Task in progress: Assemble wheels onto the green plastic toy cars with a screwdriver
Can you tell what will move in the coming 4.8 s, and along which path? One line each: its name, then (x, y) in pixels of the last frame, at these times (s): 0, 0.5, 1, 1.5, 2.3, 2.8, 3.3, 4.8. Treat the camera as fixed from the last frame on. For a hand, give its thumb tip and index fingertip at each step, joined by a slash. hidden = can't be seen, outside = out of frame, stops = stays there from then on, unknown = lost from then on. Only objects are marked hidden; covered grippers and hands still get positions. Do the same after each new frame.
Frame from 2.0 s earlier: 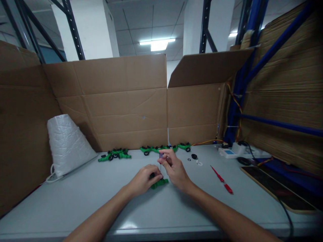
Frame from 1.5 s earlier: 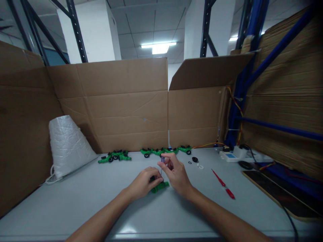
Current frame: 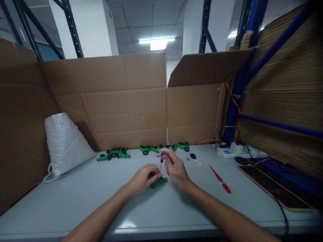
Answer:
green plastic toy car: (158, 182) (158, 182) (158, 182) (158, 183) (157, 182) (156, 181) (155, 180) (151, 171)
left hand: (162, 176)/(159, 179) (163, 176)/(159, 180) (162, 176)/(159, 179) (162, 177)/(159, 180) (163, 177)/(161, 180) (161, 175)/(159, 179) (159, 175)/(157, 176) (157, 178)/(153, 170)
right hand: (164, 155)/(159, 152) (159, 158)/(160, 154) (160, 156)/(163, 153) (160, 156)/(162, 154) (159, 157)/(159, 160) (161, 156)/(159, 157) (164, 153)/(164, 154) (155, 169)/(157, 166)

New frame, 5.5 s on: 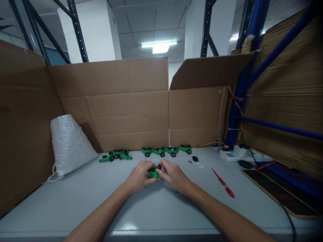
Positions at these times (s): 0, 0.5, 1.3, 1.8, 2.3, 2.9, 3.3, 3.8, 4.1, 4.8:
green plastic toy car: (153, 173) (154, 173) (154, 172) (154, 168) (155, 170) (160, 173) (157, 166) (156, 167) stops
left hand: (161, 181)/(156, 173) (158, 180)/(155, 173) (159, 179)/(156, 169) (159, 173)/(156, 165) (159, 173)/(157, 164) (157, 163)/(158, 165) (155, 160)/(154, 160) (159, 170)/(153, 161) (161, 175)/(155, 163) (160, 173)/(155, 162)
right hand: (158, 171)/(161, 171) (159, 172)/(159, 170) (161, 169)/(154, 168) (161, 165)/(156, 162) (160, 164)/(163, 168) (159, 164)/(164, 173) (160, 161)/(159, 167) (161, 167)/(159, 164) (159, 171)/(163, 165) (159, 165)/(162, 160)

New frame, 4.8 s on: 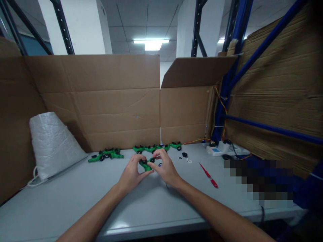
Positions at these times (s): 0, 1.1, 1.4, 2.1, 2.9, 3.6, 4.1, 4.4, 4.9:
green plastic toy car: (146, 165) (144, 167) (144, 166) (144, 168) (146, 171) stops
left hand: (151, 170)/(146, 160) (147, 171)/(143, 162) (147, 170)/(143, 162) (147, 172)/(144, 163) (152, 177)/(147, 167) (152, 178)/(147, 168) (152, 176)/(150, 167) (148, 173)/(150, 166) (148, 174)/(151, 168)
right hand: (150, 162)/(153, 158) (151, 161)/(145, 159) (151, 161)/(145, 160) (151, 167)/(145, 164) (149, 169)/(154, 168) stops

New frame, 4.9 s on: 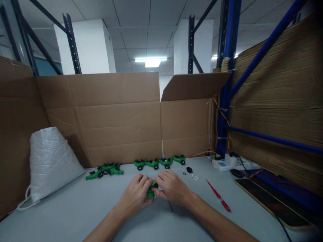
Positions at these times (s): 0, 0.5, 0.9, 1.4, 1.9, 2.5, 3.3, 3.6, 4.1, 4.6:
left hand: (151, 194)/(155, 187) (156, 198)/(155, 189) (157, 203)/(152, 191) (152, 201)/(150, 193) (150, 193)/(148, 190) (152, 201)/(149, 190) (153, 205)/(148, 193) (156, 205)/(150, 193) (158, 201)/(151, 188) (154, 193)/(150, 187)
right hand: (154, 188)/(158, 186) (156, 184)/(159, 183) (153, 190)/(158, 188) (152, 192)/(157, 190) (153, 189)/(153, 189) (156, 191)/(150, 189) (151, 191)/(152, 189) (151, 191)/(157, 192) (154, 189)/(159, 188) (158, 182)/(159, 182)

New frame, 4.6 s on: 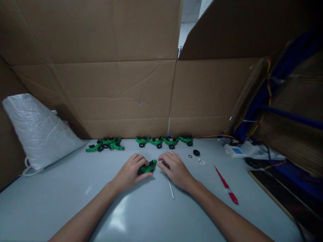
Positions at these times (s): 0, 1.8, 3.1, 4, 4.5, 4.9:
green plastic toy car: (148, 168) (142, 160) (143, 158) (144, 157) (144, 158) (143, 162)
small black ring: (190, 156) hidden (189, 157) (187, 157) (177, 157) (172, 157)
left hand: (154, 177)/(150, 169) (140, 156)/(141, 160) (142, 154)/(141, 158) (142, 154)/(142, 158) (143, 155)/(143, 158) (147, 164)/(145, 161)
right hand: (158, 164)/(159, 163) (193, 140)/(190, 141) (193, 155)/(189, 157) (191, 155)/(187, 157) (179, 156)/(177, 157) (175, 156)/(171, 156)

